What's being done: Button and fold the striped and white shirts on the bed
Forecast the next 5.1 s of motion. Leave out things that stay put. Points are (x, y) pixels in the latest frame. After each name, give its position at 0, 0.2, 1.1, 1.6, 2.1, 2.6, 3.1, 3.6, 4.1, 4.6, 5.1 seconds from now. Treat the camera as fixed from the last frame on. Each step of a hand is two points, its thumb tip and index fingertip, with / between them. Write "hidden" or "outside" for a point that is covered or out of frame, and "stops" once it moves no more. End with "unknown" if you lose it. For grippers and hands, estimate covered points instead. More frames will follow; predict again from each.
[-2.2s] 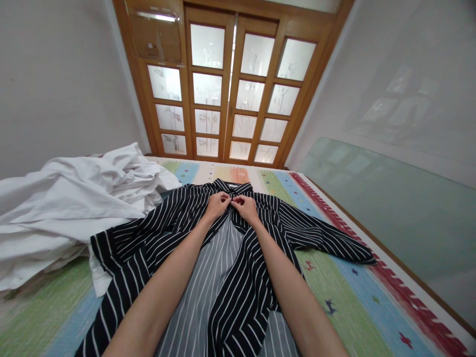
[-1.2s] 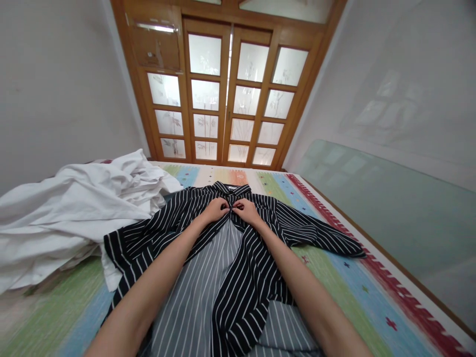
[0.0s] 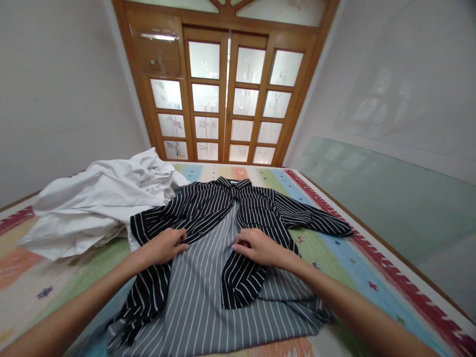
black shirt with white stripes: (230, 226) (230, 227) (230, 236) (233, 230) stops
left hand: (188, 246)/(182, 247) (181, 250)/(183, 244) (205, 225)/(202, 228) (236, 245)/(226, 253) (228, 210)/(233, 209) (232, 207)/(233, 208) (233, 208)/(234, 209) (233, 208)/(234, 209) (233, 208)/(235, 209) (232, 209)/(233, 208) (232, 208)/(229, 207)
right hand: (234, 248)/(237, 248) (234, 243)/(241, 243) (242, 300)/(243, 301) (235, 302)/(234, 298) (233, 209)/(235, 211) (238, 206)/(236, 209) (236, 206)/(234, 209) (236, 205)/(234, 208) (236, 205)/(234, 209) (235, 210)/(234, 209) (234, 211)/(234, 210)

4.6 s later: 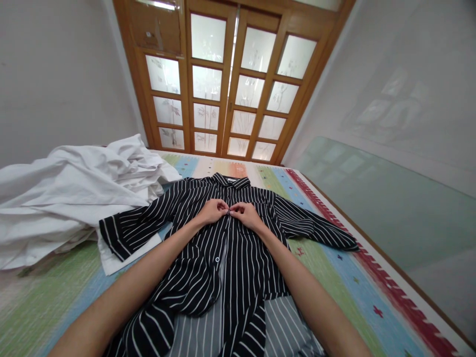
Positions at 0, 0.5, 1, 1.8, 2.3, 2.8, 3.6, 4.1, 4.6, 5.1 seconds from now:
left hand: (227, 212)/(228, 211) (227, 211)/(223, 209) (229, 210)/(227, 212) (227, 210)/(227, 211) (227, 210)/(227, 210) (224, 210)/(226, 209) (218, 224)/(222, 224) (223, 232)/(224, 231) (223, 232)/(226, 233) (226, 232)/(229, 231)
right hand: (229, 213)/(229, 212) (229, 214)/(229, 212) (229, 213)/(228, 212) (230, 213)/(227, 211) (230, 212)/(229, 211) (231, 210)/(229, 211) (224, 230)/(231, 232) (232, 227)/(231, 229) (228, 232)/(230, 233) (232, 228)/(231, 232)

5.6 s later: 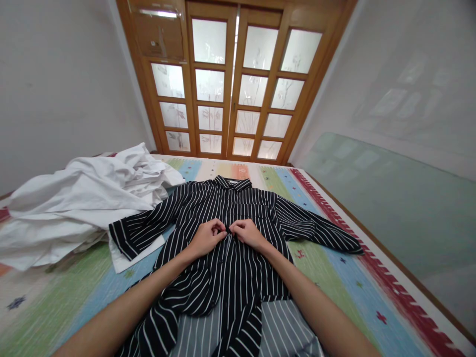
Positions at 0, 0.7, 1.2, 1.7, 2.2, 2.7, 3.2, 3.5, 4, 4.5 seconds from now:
left hand: (226, 233)/(226, 231) (226, 233)/(229, 233) (226, 232)/(227, 232) (226, 232)/(227, 232) (226, 232)/(228, 232) (222, 230)/(226, 228) (219, 243)/(222, 244) (218, 267)/(220, 267) (221, 263)/(223, 264) (228, 262)/(226, 260)
right hand: (231, 230)/(230, 234) (224, 239)/(229, 236) (227, 236)/(229, 235) (225, 237)/(229, 234) (229, 230)/(231, 232) (229, 227)/(230, 229) (232, 246)/(230, 245) (226, 262)/(233, 269) (230, 259)/(232, 262) (229, 256)/(231, 260)

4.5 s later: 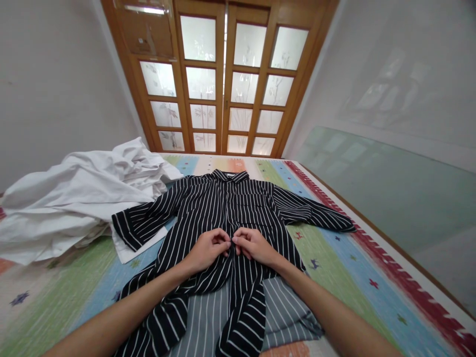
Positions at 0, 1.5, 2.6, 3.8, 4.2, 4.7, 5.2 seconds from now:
left hand: (232, 244)/(229, 243) (229, 243)/(228, 242) (220, 268)/(218, 274) (233, 262)/(232, 253) (231, 259)/(231, 252) (231, 257)/(232, 255) (231, 256)/(229, 249)
right hand: (232, 238)/(234, 243) (229, 248)/(231, 247) (234, 272)/(234, 275) (237, 251)/(236, 256) (235, 254)/(234, 257) (229, 259)/(233, 259) (230, 261)/(233, 261)

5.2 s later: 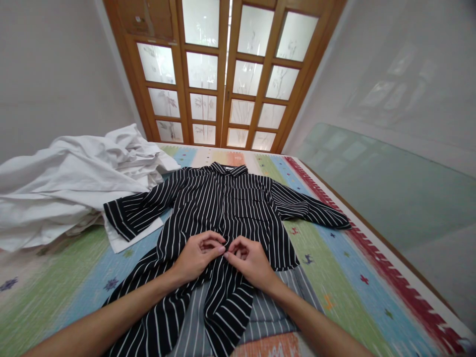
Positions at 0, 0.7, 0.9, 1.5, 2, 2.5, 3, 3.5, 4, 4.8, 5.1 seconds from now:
left hand: (226, 249)/(224, 243) (222, 242)/(220, 236) (213, 265)/(207, 263) (196, 306)/(184, 297) (202, 248)/(197, 250) (186, 221)/(188, 219) (149, 254)/(185, 228) (151, 262)/(187, 258) (202, 282)/(193, 291) (200, 279)/(200, 283) (205, 275)/(200, 270)
right hand: (225, 254)/(228, 255) (232, 243)/(232, 246) (236, 296)/(227, 271) (264, 244)/(271, 262) (271, 241)/(269, 239) (266, 230)/(271, 242) (296, 206)/(296, 212) (286, 214)/(287, 217) (260, 261)/(248, 255) (250, 270)/(254, 271) (253, 243)/(260, 250)

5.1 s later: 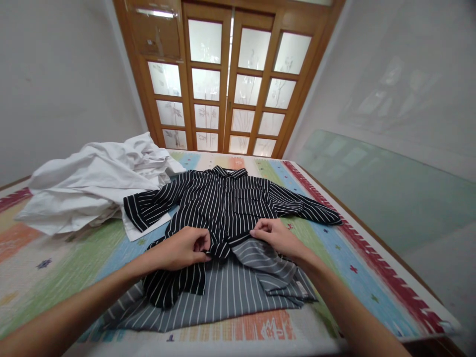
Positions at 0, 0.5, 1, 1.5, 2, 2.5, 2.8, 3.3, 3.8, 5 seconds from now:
left hand: (208, 257)/(204, 253) (227, 227)/(226, 220) (230, 227)/(229, 226) (226, 227)/(227, 227) (224, 231)/(226, 233) (224, 230)/(226, 233) (225, 235)/(227, 238) (227, 233)/(229, 234) (229, 234)/(231, 227) (231, 234)/(229, 234)
right hand: (250, 231)/(256, 238) (235, 216)/(238, 220) (235, 224)/(235, 224) (234, 223)/(234, 223) (234, 226)/(231, 226) (233, 229)/(230, 229) (233, 230)/(228, 231) (235, 232)/(229, 227) (231, 234)/(229, 229) (231, 236)/(232, 232)

